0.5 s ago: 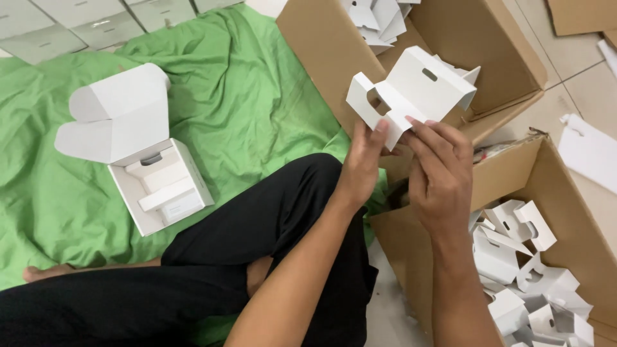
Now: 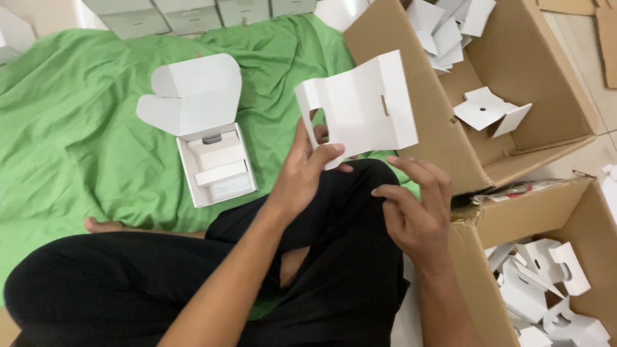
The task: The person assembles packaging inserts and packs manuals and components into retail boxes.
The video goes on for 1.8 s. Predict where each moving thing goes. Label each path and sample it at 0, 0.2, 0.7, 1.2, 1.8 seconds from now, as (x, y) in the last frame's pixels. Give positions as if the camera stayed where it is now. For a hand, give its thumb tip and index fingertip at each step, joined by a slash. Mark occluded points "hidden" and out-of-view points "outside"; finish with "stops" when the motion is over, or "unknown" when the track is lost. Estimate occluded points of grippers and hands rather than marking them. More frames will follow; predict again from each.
white folded cardboard insert with cutout and slot: (355, 110) (279, 144) (204, 184) (201, 191) (201, 189)
left hand: (335, 146)/(325, 109) (245, 166)/(244, 115) (177, 183)/(176, 148) (177, 177)/(178, 171) (179, 176)/(184, 170)
right hand: (393, 189)/(381, 183) (351, 174)/(352, 156) (234, 187)/(229, 159) (234, 206)/(227, 186) (231, 210)/(221, 190)

